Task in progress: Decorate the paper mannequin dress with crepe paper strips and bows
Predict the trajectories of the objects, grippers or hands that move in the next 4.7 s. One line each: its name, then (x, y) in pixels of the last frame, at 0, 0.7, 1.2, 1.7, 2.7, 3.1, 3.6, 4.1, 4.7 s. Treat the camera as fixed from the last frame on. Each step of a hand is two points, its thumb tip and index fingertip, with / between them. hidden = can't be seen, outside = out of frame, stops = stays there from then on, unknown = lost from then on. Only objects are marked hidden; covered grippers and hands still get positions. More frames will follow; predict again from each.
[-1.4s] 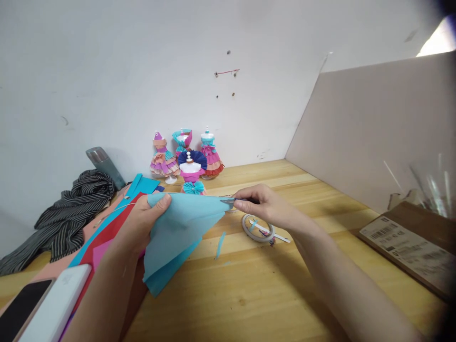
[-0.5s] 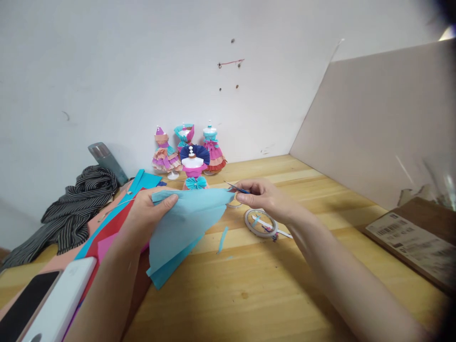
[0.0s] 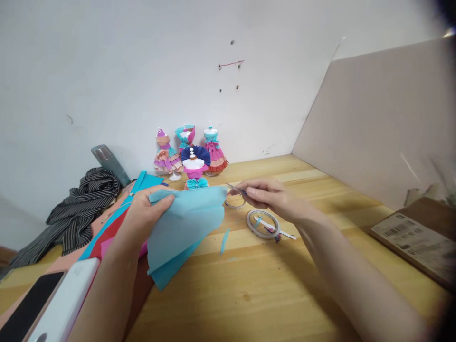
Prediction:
small blue-handled snips: (240, 190) (239, 196) (236, 197) stops
right hand: (243, 189)/(230, 196) (236, 201)/(229, 202) (232, 202)/(223, 203) unknown

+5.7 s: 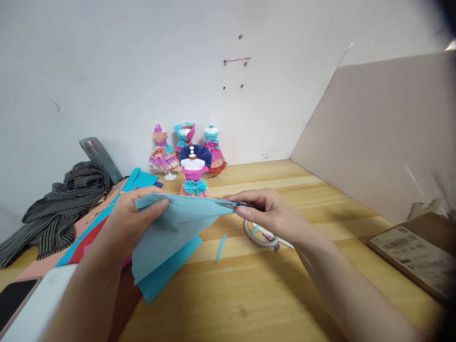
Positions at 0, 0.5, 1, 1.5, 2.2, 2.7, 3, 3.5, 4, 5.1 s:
light blue crepe paper sheet: (170, 233) (169, 232) (171, 228) (172, 231) (172, 234) (171, 235) (171, 235) (172, 235) (171, 236) (173, 242)
small blue-handled snips: (236, 204) (236, 204) (236, 204) (235, 206) (237, 209) (237, 211) (238, 211) (237, 210) (237, 211) (239, 213)
left hand: (173, 199)/(169, 204) (172, 199)/(167, 207) (170, 192)/(169, 193) (171, 194)/(171, 196) (171, 198)/(175, 198) (172, 198)/(177, 200) (171, 198)/(175, 199) (173, 199)/(176, 200) (173, 199)/(177, 201) (175, 207)/(183, 204)
right hand: (234, 210)/(220, 204) (233, 211)/(219, 205) (233, 210)/(219, 207) (232, 212)/(217, 209) (234, 216)/(217, 212) (235, 217)/(218, 211) (235, 217)/(220, 216) (235, 216)/(221, 218) (234, 218)/(222, 219) (236, 216)/(239, 219)

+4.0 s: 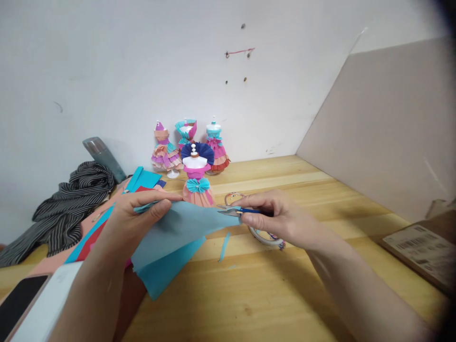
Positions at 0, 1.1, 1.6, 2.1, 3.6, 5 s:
light blue crepe paper sheet: (173, 237) (175, 243) (169, 244) (176, 249) (174, 238) (174, 242)
small blue-handled snips: (241, 211) (243, 212) (239, 220) (256, 208) (242, 209) hidden
left hand: (174, 200)/(179, 201) (176, 207)/(184, 204) (177, 208)/(186, 205) (179, 213)/(191, 210) (183, 205)/(185, 203) (183, 210)/(188, 205)
right hand: (238, 218)/(225, 219) (239, 216)/(242, 219) (235, 223)/(240, 227) (233, 219)/(227, 203) (241, 211)/(239, 223) unknown

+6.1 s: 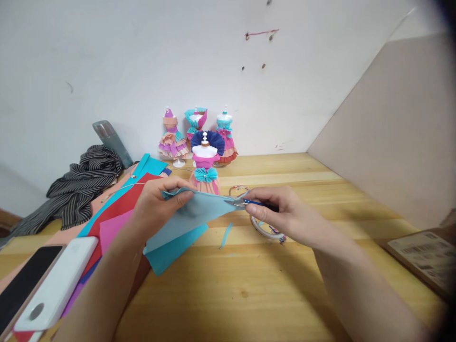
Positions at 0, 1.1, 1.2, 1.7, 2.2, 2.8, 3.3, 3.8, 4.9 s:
right hand: (243, 205)/(237, 210) (241, 205)/(244, 220) (241, 205)/(245, 220) (240, 206)/(246, 221) (240, 205)/(245, 222) (240, 205)/(247, 221) (240, 205)/(236, 214) stops

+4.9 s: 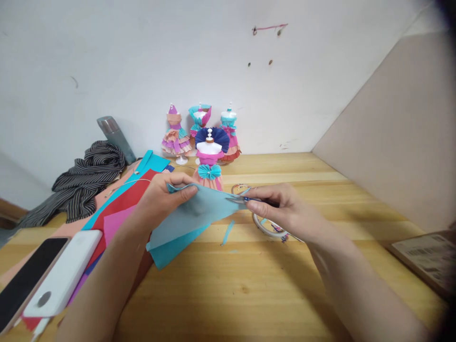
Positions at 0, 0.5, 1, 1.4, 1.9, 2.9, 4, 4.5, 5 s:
left hand: (199, 188)/(199, 193) (199, 188)/(199, 193) (198, 188)/(197, 192) (201, 190)/(200, 195) (202, 190)/(201, 194) (202, 190)/(201, 195) (205, 192)/(204, 197) (203, 191)/(202, 196) (208, 194)/(207, 200)
right hand: (243, 203)/(239, 213) (246, 205)/(246, 218) (245, 205)/(237, 213) (243, 206)/(252, 221) (243, 205)/(251, 221) (242, 203)/(240, 216) (237, 208)/(228, 212) (241, 206)/(236, 216) (238, 207)/(230, 214)

